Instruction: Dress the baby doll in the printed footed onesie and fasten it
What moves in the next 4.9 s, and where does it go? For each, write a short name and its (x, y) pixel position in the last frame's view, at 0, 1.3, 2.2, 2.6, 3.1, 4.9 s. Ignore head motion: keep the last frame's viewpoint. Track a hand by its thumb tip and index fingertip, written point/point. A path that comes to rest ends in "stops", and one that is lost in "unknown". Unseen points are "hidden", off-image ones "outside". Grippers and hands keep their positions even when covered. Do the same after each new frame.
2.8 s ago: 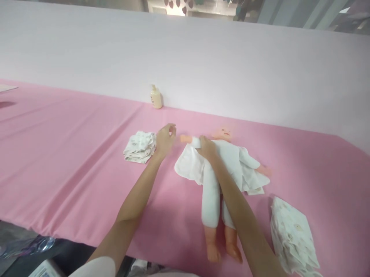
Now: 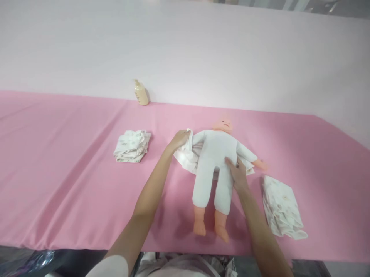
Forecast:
baby doll with white cloth body: (217, 158) (206, 166) (206, 165) (205, 165) (206, 166) (204, 168)
right hand: (226, 158)/(229, 154) (215, 165)/(216, 156) stops

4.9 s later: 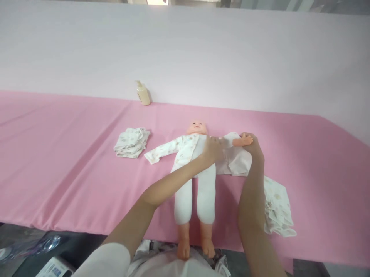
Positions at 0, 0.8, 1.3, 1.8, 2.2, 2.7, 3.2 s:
left hand: (222, 148)/(222, 140) (226, 143)/(230, 136) unknown

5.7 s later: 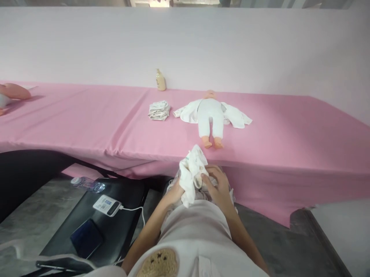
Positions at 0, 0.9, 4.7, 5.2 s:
white printed baby pants: (193, 174) (208, 187) (202, 196) (195, 201)
right hand: (205, 175)/(204, 175) (228, 179)/(228, 182) (206, 195)/(204, 185) (207, 213)/(197, 198)

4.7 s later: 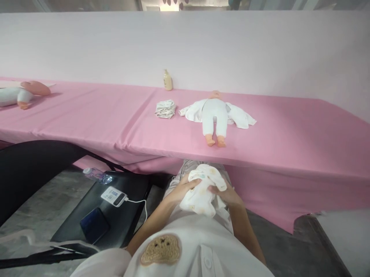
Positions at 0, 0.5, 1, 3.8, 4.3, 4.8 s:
baby doll with white cloth body: (214, 112) (214, 112) (214, 112) (213, 81) (211, 102) (213, 102)
white printed baby pants: (203, 190) (196, 194) (196, 189) hidden (204, 121) (206, 114)
left hand: (201, 180)/(204, 178) (192, 176)/(202, 174) (194, 178)/(200, 175) unknown
right hand: (207, 188)/(205, 179) (207, 202)/(199, 189) (202, 208)/(197, 187) (205, 97)/(205, 81) (191, 134)/(181, 133) unknown

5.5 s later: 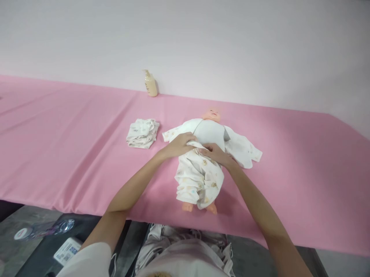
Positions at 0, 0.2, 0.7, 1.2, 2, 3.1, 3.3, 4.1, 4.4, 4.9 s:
left hand: (197, 147)/(196, 148) (203, 142)/(206, 144) (204, 152)/(205, 150) (204, 156)/(202, 154) (206, 160)/(212, 156) (211, 157)/(216, 154) (213, 165)/(219, 157) (210, 176)/(219, 168) (211, 170)/(219, 156) (213, 161)/(216, 155)
right hand: (198, 151)/(199, 154) (205, 148)/(203, 152) (206, 155)/(204, 153) (204, 159)/(202, 157) (207, 163)/(205, 159) (209, 166)/(207, 161) (213, 160)/(209, 160) unknown

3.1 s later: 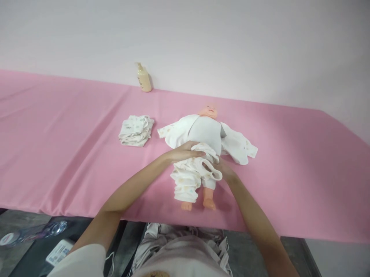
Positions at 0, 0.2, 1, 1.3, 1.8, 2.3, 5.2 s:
white printed baby pants: (193, 170) (193, 171) (193, 174) (194, 174) (194, 172) (192, 174) (210, 177)
left hand: (208, 155)/(213, 151) (209, 163)/(215, 155) (206, 174)/(215, 166) (207, 168)/(215, 154) (209, 159)/(213, 152) (210, 160)/(210, 158) (192, 186)/(200, 192)

